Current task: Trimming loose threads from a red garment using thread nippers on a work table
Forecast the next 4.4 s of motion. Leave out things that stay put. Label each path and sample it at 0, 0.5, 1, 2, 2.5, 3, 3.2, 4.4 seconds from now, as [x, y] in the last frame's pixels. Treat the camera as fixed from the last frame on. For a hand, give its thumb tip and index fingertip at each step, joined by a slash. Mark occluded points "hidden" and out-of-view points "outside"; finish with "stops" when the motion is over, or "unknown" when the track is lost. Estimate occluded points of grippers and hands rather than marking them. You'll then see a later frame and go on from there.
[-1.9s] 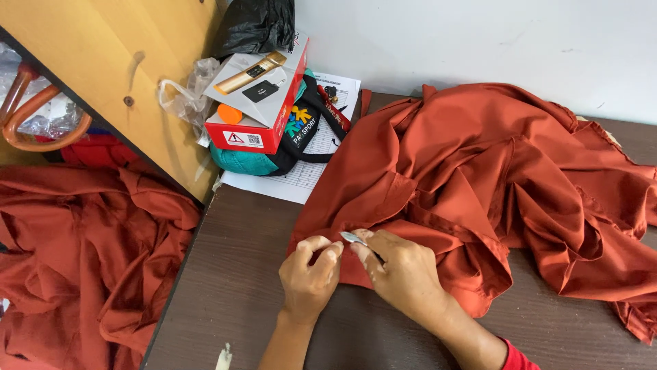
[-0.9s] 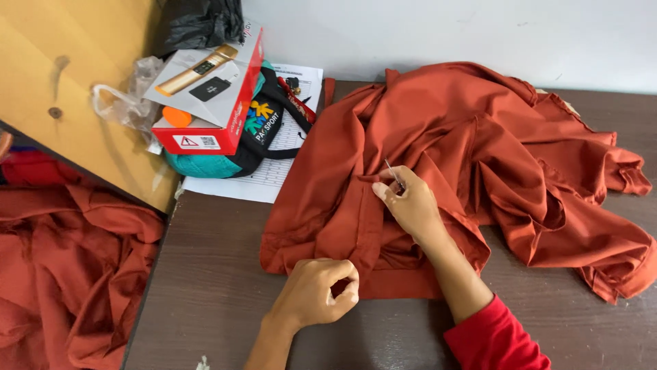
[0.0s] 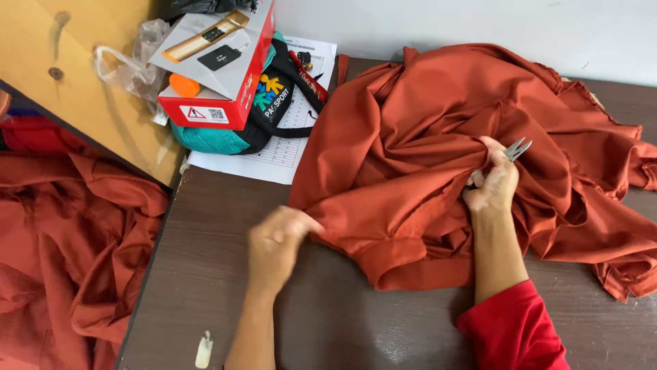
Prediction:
rust-red garment: [462, 164] [465, 164] [479, 181] [518, 94] [467, 123] [430, 145] [432, 194] [401, 201]
metal thread nippers: [514, 151] [514, 149] [458, 197] outside outside outside outside [632, 252]
left hand: [311, 219]/[322, 228] [283, 207]/[288, 208] [311, 213]/[298, 204] outside/[198, 19] unknown
right hand: [486, 149]/[482, 136] [486, 148]/[477, 138] [436, 192]/[440, 177] outside unknown

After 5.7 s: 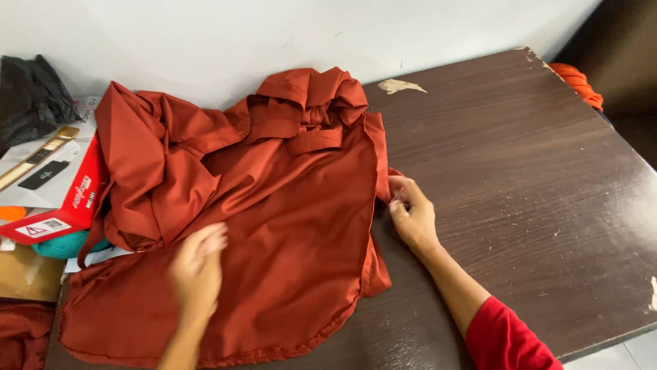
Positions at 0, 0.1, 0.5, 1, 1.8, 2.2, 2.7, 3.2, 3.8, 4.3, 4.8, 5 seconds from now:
rust-red garment: [241, 211] [245, 209] [244, 208] [240, 205] [227, 240] [217, 243] [221, 238] [219, 239] [220, 240] [223, 240] [226, 240] [232, 239]
metal thread nippers: [399, 195] [404, 191] [412, 196] [413, 193] [313, 238] [331, 221] [312, 252] [309, 255] [306, 257] [280, 304] [328, 240] [337, 235]
left hand: [218, 239]/[222, 225] [266, 203]/[270, 190] [304, 137]/[308, 149] [274, 130]/[275, 143] [293, 253]/[286, 240] [270, 246]/[270, 235] [285, 254]/[283, 239] [273, 251]/[274, 238] [282, 255]/[282, 247] [279, 253]/[277, 248] [280, 253]/[278, 244] [282, 253]/[277, 254]
right hand: [398, 205]/[390, 181] [404, 195]/[396, 176] [400, 187]/[394, 178] [403, 182]/[395, 179] [299, 243]/[300, 222] [309, 225]/[312, 229] [286, 248]/[293, 227] outside [305, 257]/[298, 253] [255, 317]/[278, 312] [303, 241]/[321, 230] [316, 234]/[321, 236]

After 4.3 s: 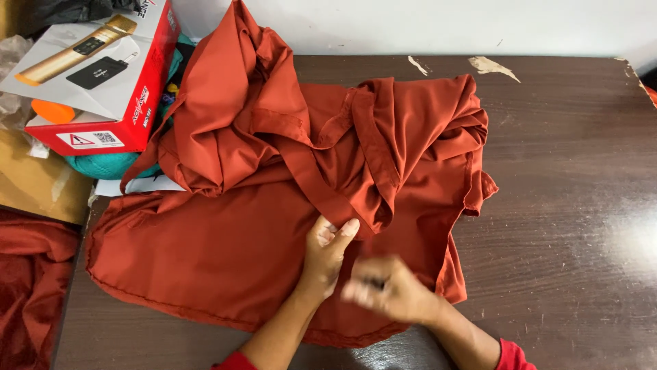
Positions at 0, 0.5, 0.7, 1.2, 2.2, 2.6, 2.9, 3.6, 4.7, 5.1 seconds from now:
rust-red garment: [293, 195] [295, 196] [298, 196] [338, 180] [325, 181] [343, 177] [340, 183] [341, 190] [355, 178] [351, 181]
metal thread nippers: [372, 283] [417, 220] [419, 216] [506, 200] [454, 214] [434, 220] [452, 205] [341, 218] [365, 266] [370, 266]
left hand: [355, 223]/[352, 217] [358, 224]/[355, 213] [361, 224]/[353, 224] [296, 208]/[305, 202] outside [87, 263]/[83, 247] [173, 150]/[170, 132] [232, 276]/[241, 272] [310, 254]/[309, 246] [316, 260]/[319, 255]
right hand: [346, 293]/[362, 289] [388, 215]/[407, 207] [395, 210]/[398, 212] [490, 188]/[491, 186] [467, 184]/[458, 178] [432, 222]/[428, 196] [449, 209]/[448, 183] [339, 229]/[332, 198] [337, 257]/[335, 230] [346, 254]/[342, 259]

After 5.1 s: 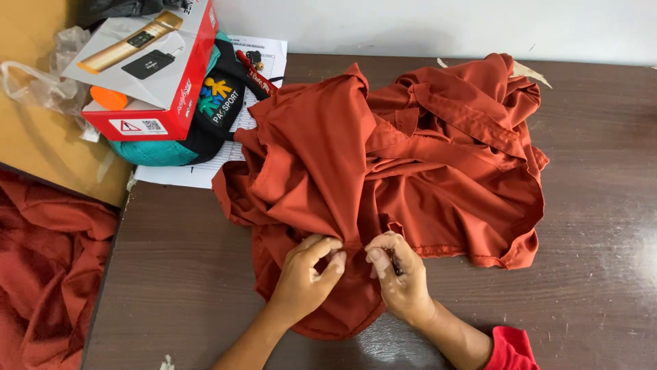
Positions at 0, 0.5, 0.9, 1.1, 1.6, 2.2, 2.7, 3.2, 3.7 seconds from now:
metal thread nippers: [395, 264] [388, 276] [369, 249] [365, 253] [360, 253] [381, 263] [367, 343] [372, 254] [370, 251]
left hand: [341, 255]/[344, 251] [335, 256]/[338, 255] [337, 257]/[328, 271] [338, 257]/[332, 272] [340, 257]/[340, 268] [343, 262]/[346, 257] [332, 257]/[338, 244] [335, 259]/[342, 257] [336, 261]/[341, 262]
right hand: [372, 250]/[367, 256] [370, 275]/[369, 249] [365, 255]/[366, 237] [362, 262]/[361, 241] [357, 258]/[362, 244] [352, 270]/[367, 256] outside/[346, 355] [358, 261]/[368, 245] [360, 258]/[366, 242]

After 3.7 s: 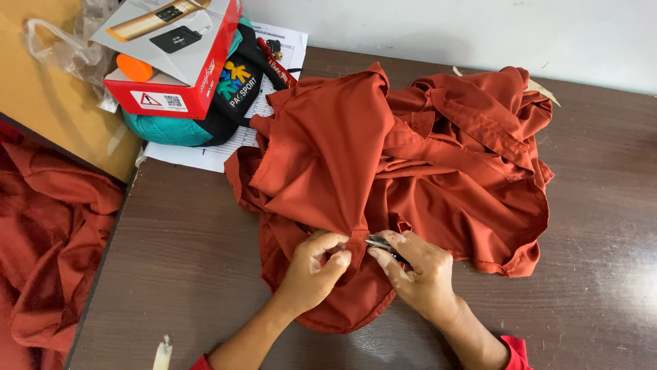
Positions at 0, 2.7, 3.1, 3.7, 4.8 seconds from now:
rust-red garment: [388, 180] [398, 180] [398, 173] [400, 174] [393, 171]
metal thread nippers: [382, 245] [394, 263] [390, 232] [390, 234] [386, 240]
right hand: [372, 251]/[379, 236] [372, 264]/[365, 276] [371, 234]/[367, 244] [368, 233]/[363, 244] [364, 248]/[359, 248]

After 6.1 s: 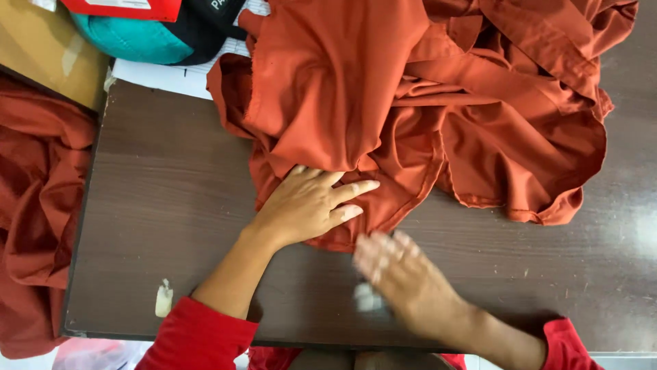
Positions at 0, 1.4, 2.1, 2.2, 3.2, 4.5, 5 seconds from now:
rust-red garment: [411, 98] [407, 97] [424, 106] [428, 109] [426, 113] [400, 132] [395, 140]
metal thread nippers: [368, 297] [318, 305] [434, 213] [444, 199] [537, 166] [467, 253] [474, 210]
left hand: [358, 212]/[373, 182] [353, 197]/[372, 182] [339, 185]/[344, 183] [277, 144]/[261, 148] [493, 75]/[466, 87] [411, 170]/[406, 155] [429, 191]/[422, 169]
right hand: [382, 285]/[355, 262] [337, 290]/[305, 269] [415, 209]/[408, 189] [424, 195]/[421, 173] [526, 152]/[511, 143] [438, 259]/[435, 252] [461, 190]/[460, 188]

